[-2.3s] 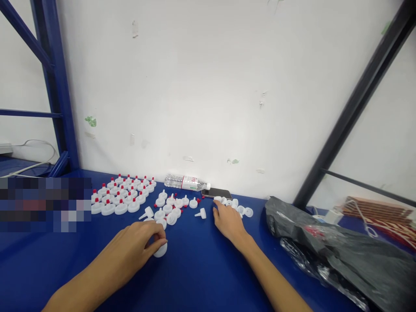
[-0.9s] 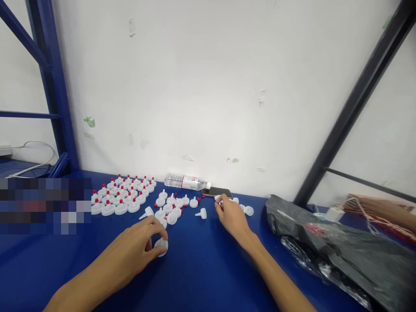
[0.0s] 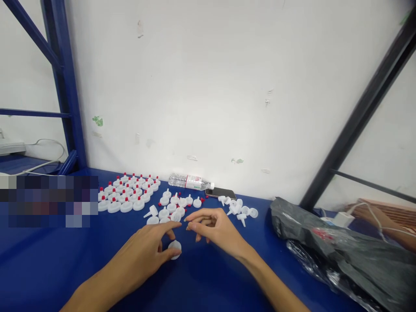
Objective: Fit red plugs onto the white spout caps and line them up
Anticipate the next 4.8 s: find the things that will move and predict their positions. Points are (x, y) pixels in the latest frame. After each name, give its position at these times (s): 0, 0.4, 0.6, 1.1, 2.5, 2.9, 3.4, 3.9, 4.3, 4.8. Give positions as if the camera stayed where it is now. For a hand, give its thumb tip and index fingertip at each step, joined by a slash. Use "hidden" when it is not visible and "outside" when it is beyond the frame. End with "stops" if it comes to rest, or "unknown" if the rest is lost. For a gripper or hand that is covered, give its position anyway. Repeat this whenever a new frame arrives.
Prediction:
white spout cap: (174, 250) (174, 251) (174, 251) (174, 251) (174, 251) (174, 251) (174, 253) (105, 225) (98, 213) (98, 212)
small red plug: hidden (178, 223) (178, 227) (174, 221) hidden hidden (175, 244) hidden hidden hidden
left hand: (177, 247)/(182, 228) (178, 225)/(182, 231) (176, 229)/(179, 238) (170, 224)/(174, 229) (164, 215)/(159, 229) (163, 216)/(157, 231) (173, 242)/(180, 243) (105, 214)/(105, 219) (98, 205)/(97, 205) (135, 204)/(134, 204)
right hand: (190, 225)/(185, 223) (188, 238)/(177, 222) (187, 241)/(176, 228) (183, 246)/(174, 222) (179, 236)/(170, 233) (176, 244)/(163, 243) (180, 254)/(182, 202) (200, 216)/(199, 194) (212, 204)/(208, 199) (203, 217)/(202, 213)

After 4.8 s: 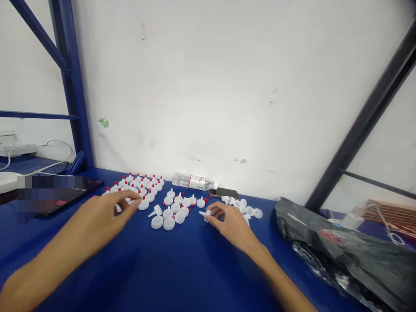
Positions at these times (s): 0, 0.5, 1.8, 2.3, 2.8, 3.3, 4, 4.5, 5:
white spout cap: (207, 215) (186, 234) (174, 243) (176, 243) (175, 243) (173, 244) (159, 238) (117, 213) (119, 211)
left hand: (140, 203)/(139, 203) (182, 228)/(182, 236) (177, 233)/(182, 242) (173, 238)/(186, 222) (171, 239)/(179, 205) (171, 242)/(182, 205) (161, 228)/(162, 232) (118, 201)/(120, 205) (124, 197)/(125, 198)
right hand: (207, 217)/(206, 213) (192, 224)/(185, 225) (207, 205)/(205, 206) (199, 205)/(201, 206) (177, 229)/(176, 226) (171, 240)/(171, 237) (187, 216)/(188, 217) (197, 215)/(196, 214) (214, 203)/(210, 194)

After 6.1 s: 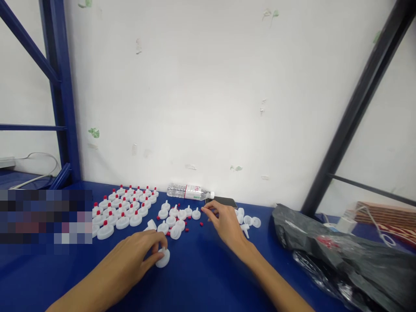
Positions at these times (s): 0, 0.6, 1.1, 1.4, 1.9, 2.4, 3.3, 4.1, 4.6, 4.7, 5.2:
white spout cap: (162, 257) (169, 267) (166, 271) (166, 273) (131, 266) (119, 232) stops
white spout cap: (176, 232) (176, 232) (176, 232) (176, 232) (176, 232) (176, 232) (146, 278) (165, 265) (167, 267) (166, 268) (153, 279)
small red plug: hidden hidden hidden (168, 258) (140, 237) (118, 221) stops
small red plug: hidden hidden hidden hidden hidden hidden hidden (179, 234) (167, 257) (168, 258) hidden
left hand: (162, 250)/(164, 254) (168, 265)/(159, 270) (166, 261)/(171, 257) (167, 259)/(171, 265) (135, 254)/(132, 262) (120, 222)/(124, 223) (153, 279)/(162, 263) (162, 271)/(170, 247) (160, 277)/(157, 269) (155, 277)/(158, 264) (155, 266)/(152, 279)
right hand: (204, 209)/(202, 212) (166, 254)/(165, 258) (162, 260)/(165, 265) (161, 263)/(162, 266) (185, 230)/(186, 239) (190, 229)/(182, 218) (187, 237)/(182, 233) (178, 242)/(177, 236) (162, 263)/(163, 256) (161, 264)/(163, 251) (159, 282)/(171, 258)

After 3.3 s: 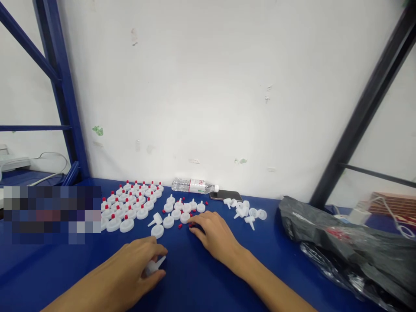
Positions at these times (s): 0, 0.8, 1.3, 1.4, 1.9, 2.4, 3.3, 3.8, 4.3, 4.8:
white spout cap: (153, 267) (171, 256) (173, 258) (172, 258) (160, 269) (137, 229) hidden hidden (137, 222) (137, 222)
white spout cap: (157, 231) (157, 231) (157, 231) (157, 231) (157, 231) (157, 231) (153, 232) (136, 246) (166, 259) (168, 257)
small red plug: hidden (183, 227) (172, 248) (173, 249) hidden hidden hidden hidden (138, 215) (138, 215)
small red plug: hidden hidden hidden hidden hidden (156, 244) (156, 244) (168, 236) (178, 228) (170, 246)
left hand: (160, 268)/(168, 254) (168, 261)/(175, 238) (166, 266)/(163, 259) (162, 267)/(164, 255) (161, 256)/(158, 268) (138, 220)/(139, 224) (153, 230)/(157, 233) (142, 236)/(138, 242) (172, 255)/(175, 251) (171, 254)/(167, 257)
right hand: (192, 229)/(187, 225) (182, 234)/(181, 228) (167, 253)/(167, 247) (166, 255)/(167, 243) (164, 271)/(175, 249) (181, 237)/(175, 234) (182, 243)/(169, 233) (155, 277)/(144, 273) (182, 233)/(177, 230) (170, 252)/(166, 250)

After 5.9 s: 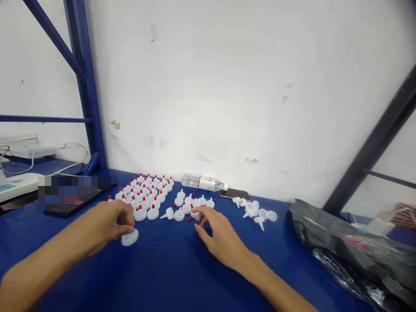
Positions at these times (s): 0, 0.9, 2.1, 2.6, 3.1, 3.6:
white spout cap: (129, 237) hidden (97, 225) stops
white spout cap: (169, 213) (169, 213) (174, 220) (182, 217) (186, 225) (191, 241)
small red plug: (189, 219) hidden hidden hidden (192, 226) (190, 229)
right hand: (199, 226)/(191, 214) (194, 226)/(191, 227) (191, 229)/(194, 231) (184, 234)/(188, 227) (192, 226)/(195, 222) (184, 235)/(190, 212)

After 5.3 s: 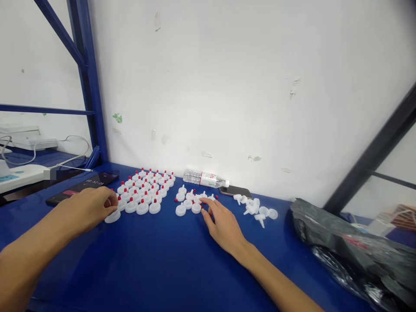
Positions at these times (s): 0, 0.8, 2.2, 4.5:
white spout cap: (196, 208) (191, 222) (185, 237) (125, 216)
left hand: (114, 201)/(115, 208) (190, 233)/(198, 217) (185, 241)/(182, 238) (128, 204)/(125, 203)
right hand: (204, 210)/(199, 201) (204, 211)/(199, 208) (187, 230)/(184, 229) (216, 201)/(213, 197)

